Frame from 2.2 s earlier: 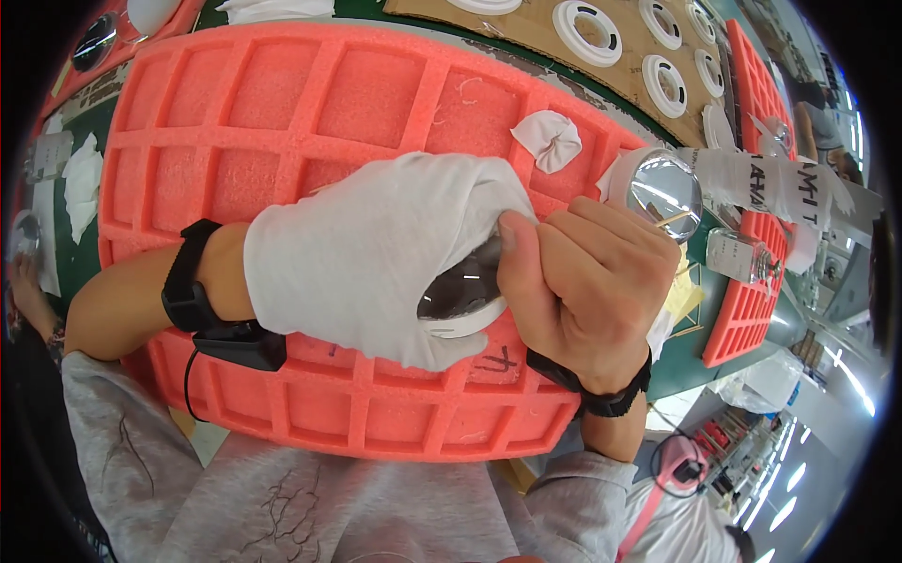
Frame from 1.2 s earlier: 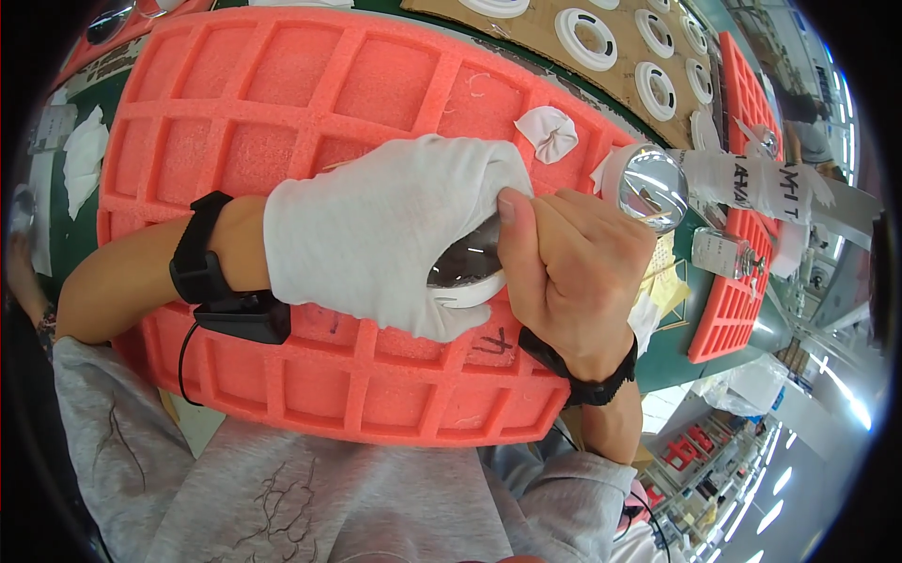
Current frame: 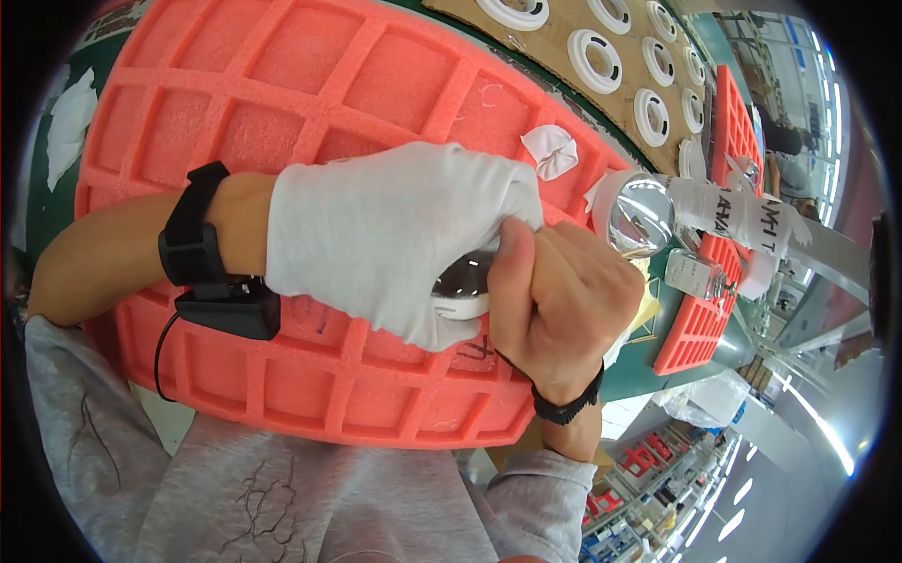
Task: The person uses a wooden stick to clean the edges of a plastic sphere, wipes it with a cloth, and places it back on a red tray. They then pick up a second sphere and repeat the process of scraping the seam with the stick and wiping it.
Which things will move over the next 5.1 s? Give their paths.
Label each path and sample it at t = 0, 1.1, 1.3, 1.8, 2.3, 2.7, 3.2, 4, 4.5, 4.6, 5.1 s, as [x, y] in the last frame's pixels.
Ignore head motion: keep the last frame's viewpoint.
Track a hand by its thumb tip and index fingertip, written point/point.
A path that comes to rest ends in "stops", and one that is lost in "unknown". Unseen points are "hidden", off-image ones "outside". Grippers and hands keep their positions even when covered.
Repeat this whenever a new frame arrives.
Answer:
left hand: [459, 298]/[497, 236] [461, 300]/[485, 241] [465, 294]/[485, 236] [451, 322]/[506, 258] [438, 313]/[505, 254] [451, 299]/[475, 279] [501, 258]/[483, 236] [494, 264]/[479, 242] [480, 258]/[476, 232] [465, 260]/[470, 232] [480, 258]/[475, 240]
right hand: [514, 220]/[532, 278] [516, 224]/[534, 281] [513, 217]/[533, 275] [601, 305]/[577, 307] [697, 223]/[688, 179] [601, 184]/[564, 160] [535, 150]/[492, 154] [555, 148]/[514, 168] [545, 147]/[507, 163] [553, 141]/[509, 162] [547, 146]/[505, 167]

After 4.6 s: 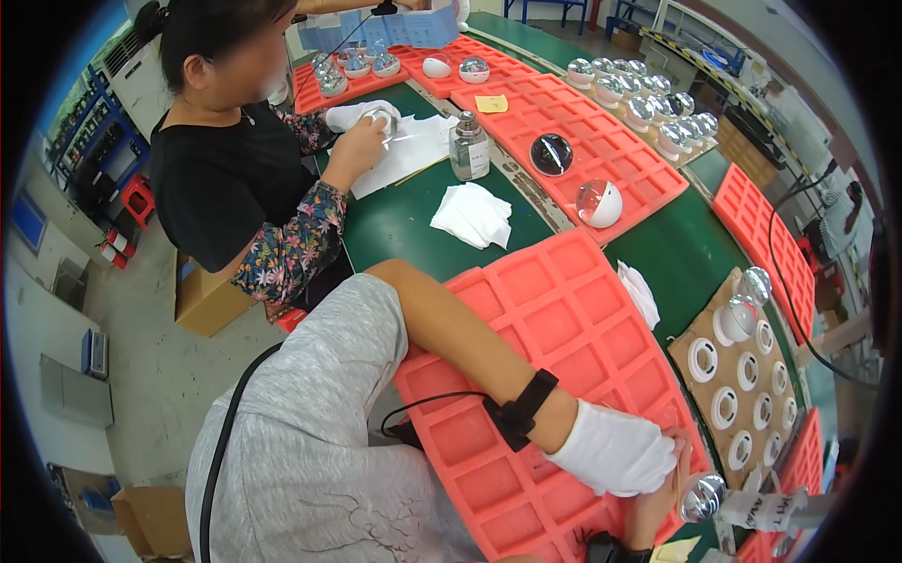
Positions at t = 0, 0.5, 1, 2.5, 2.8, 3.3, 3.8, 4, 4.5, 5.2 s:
thin wooden stick: hidden hidden hidden [710, 478] [713, 475] [691, 506] [703, 480] [695, 489] [713, 487] hidden
left hand: [614, 479]/[627, 465] [624, 479]/[630, 468] [603, 480]/[623, 464] [616, 486]/[647, 468] [617, 487]/[653, 468] [606, 493]/[642, 473] [604, 492]/[638, 471] [606, 492]/[638, 472] [610, 490]/[638, 473] [578, 406]/[609, 392]
right hand: [683, 439]/[658, 443] [680, 439]/[656, 445] [682, 441]/[660, 439] [747, 476]/[696, 491] [750, 472]/[705, 484] [731, 509]/[672, 509] [740, 473]/[694, 496] [739, 484]/[683, 504] [740, 488]/[687, 509] [612, 405]/[618, 397]

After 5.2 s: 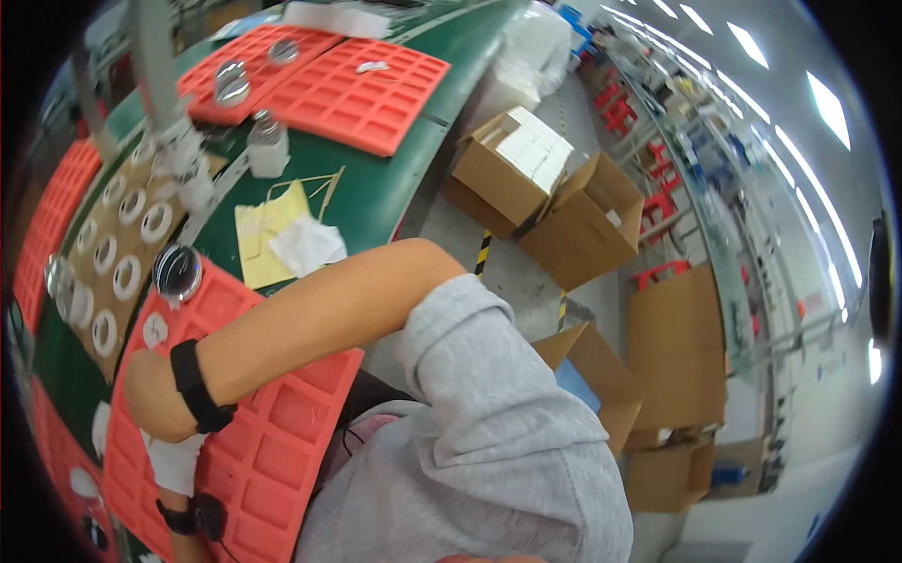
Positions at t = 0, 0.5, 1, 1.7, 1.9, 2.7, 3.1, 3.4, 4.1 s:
thin wooden stick: hidden hidden hidden [211, 391] [203, 360] [200, 379] [204, 360] [216, 376] [229, 386]
left hand: [196, 425]/[172, 400] [177, 394]/[142, 366] [171, 406]/[135, 378] [212, 398]/[172, 366] [215, 398]/[181, 371] [204, 390]/[181, 382] [205, 387]/[176, 375] [208, 393]/[178, 380] [203, 413]/[175, 385]
right hand: [169, 412]/[163, 406] [143, 387]/[136, 373] [138, 407]/[126, 385] [212, 395]/[203, 391] [203, 368]/[196, 360] [197, 383]/[193, 377] [208, 380]/[208, 375] [208, 386]/[212, 381] [214, 370]/[204, 373]

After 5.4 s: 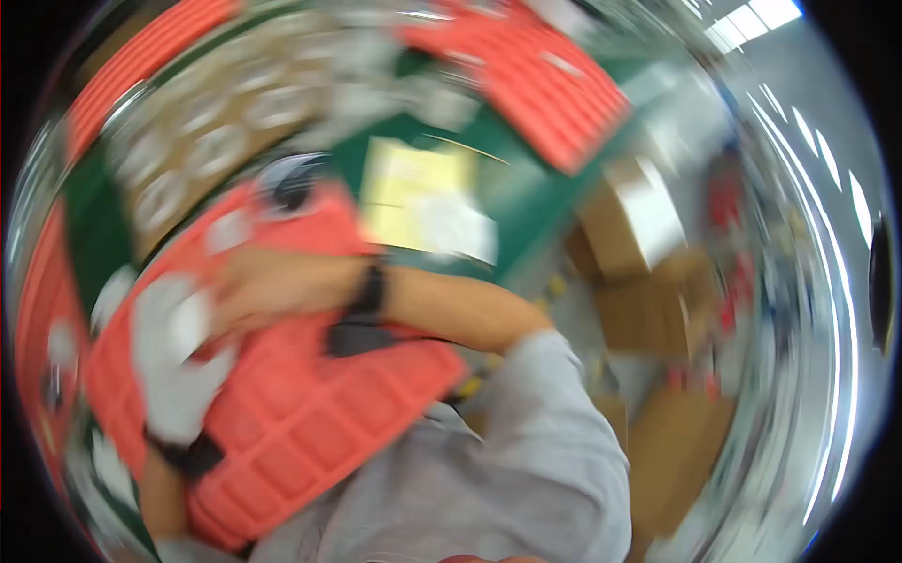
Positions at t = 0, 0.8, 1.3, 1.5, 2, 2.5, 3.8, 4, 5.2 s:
white and clear plastic sphere: [194, 328] hidden hidden hidden hidden hidden [247, 334] [250, 332] [265, 344]
thin wooden stick: hidden hidden [137, 258] [132, 259] [138, 249] [150, 242] [254, 270] [250, 256] [290, 294]
left hand: [211, 341]/[181, 294] [215, 324]/[167, 271] [211, 321]/[170, 262] [196, 310]/[160, 256] [199, 311]/[166, 255] [237, 330]/[181, 275] [266, 352]/[224, 289] [272, 356]/[239, 296] [272, 358]/[258, 307]
right hand: [215, 338]/[219, 343] [142, 296]/[153, 290] [168, 326]/[177, 280] [165, 309]/[170, 276] [162, 291]/[163, 287] [166, 298]/[166, 294] [239, 295]/[282, 328] [240, 295]/[282, 325] [287, 345]/[300, 323]

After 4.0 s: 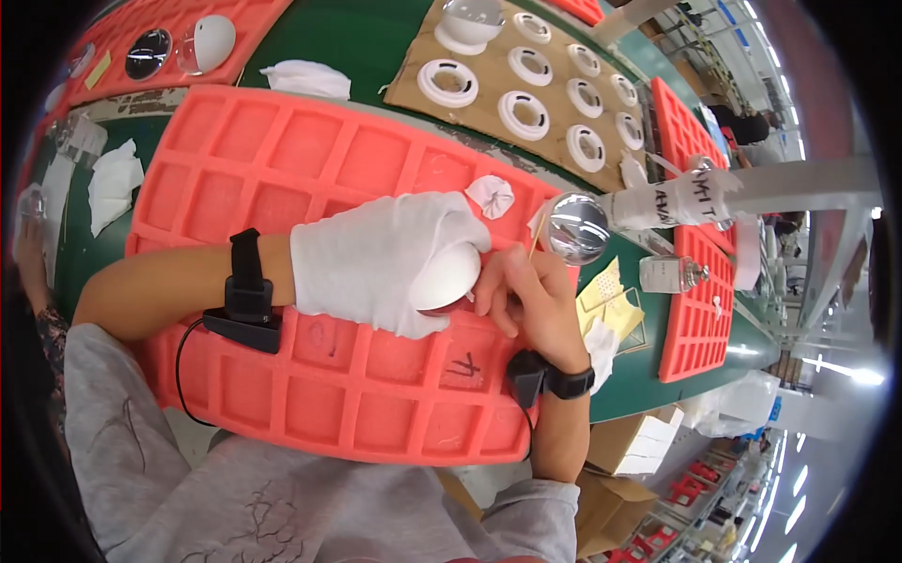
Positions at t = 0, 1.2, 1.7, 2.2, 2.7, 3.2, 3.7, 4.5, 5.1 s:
white and clear plastic sphere: [445, 277] [443, 299] [441, 297] [439, 297] [438, 288] [425, 281] [438, 285] [463, 272] [453, 284]
thin wooden stick: [533, 245] [521, 301] [519, 305] [520, 306] [515, 298] [509, 252] [508, 262] hidden hidden
left hand: [434, 310]/[476, 248] [430, 311]/[475, 271] [428, 316]/[474, 277] [428, 316]/[468, 278] [420, 328]/[463, 273] [404, 346]/[467, 265] [436, 340]/[473, 271] [445, 330]/[469, 260] [439, 323]/[447, 290]
right hand: [493, 255]/[479, 307] [468, 325]/[503, 327] [470, 326]/[503, 328] [473, 328]/[504, 329] [470, 325]/[498, 326] [471, 295]/[481, 314] [469, 278]/[482, 326] [498, 281]/[513, 289] [466, 297]/[483, 311]

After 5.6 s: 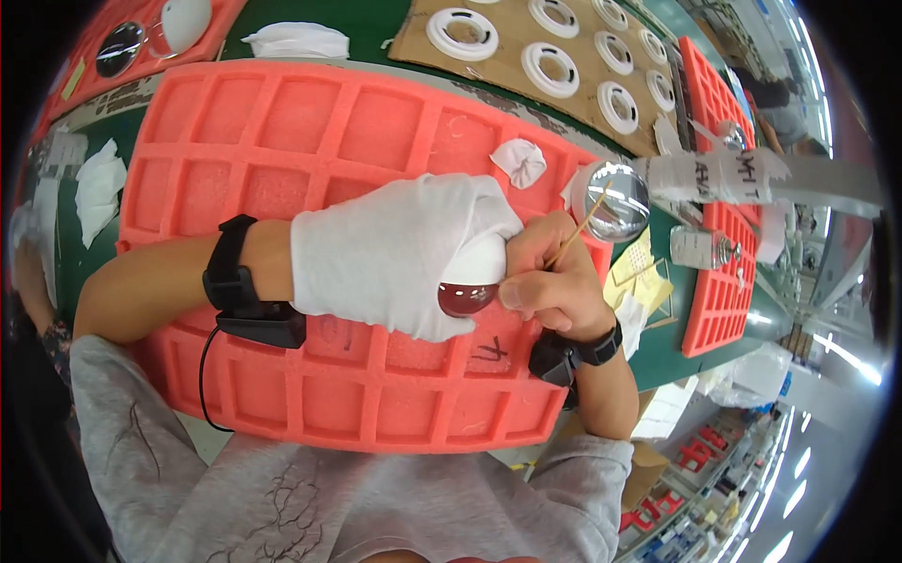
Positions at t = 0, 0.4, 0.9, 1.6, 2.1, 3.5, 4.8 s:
thin wooden stick: [568, 242] [565, 242] [564, 251] [548, 261] [549, 235] [571, 245] [558, 247]
left hand: [466, 313]/[493, 251] [456, 311]/[492, 245] [450, 320]/[494, 254] [448, 297]/[483, 245] [462, 302]/[493, 234] [452, 312]/[496, 254] [452, 292]/[500, 240]
right hand: [506, 294]/[520, 308] [505, 298]/[523, 312] [498, 307]/[521, 323] [473, 281]/[498, 307] [487, 275]/[506, 307] [504, 259]/[522, 316] [494, 301]/[540, 314]

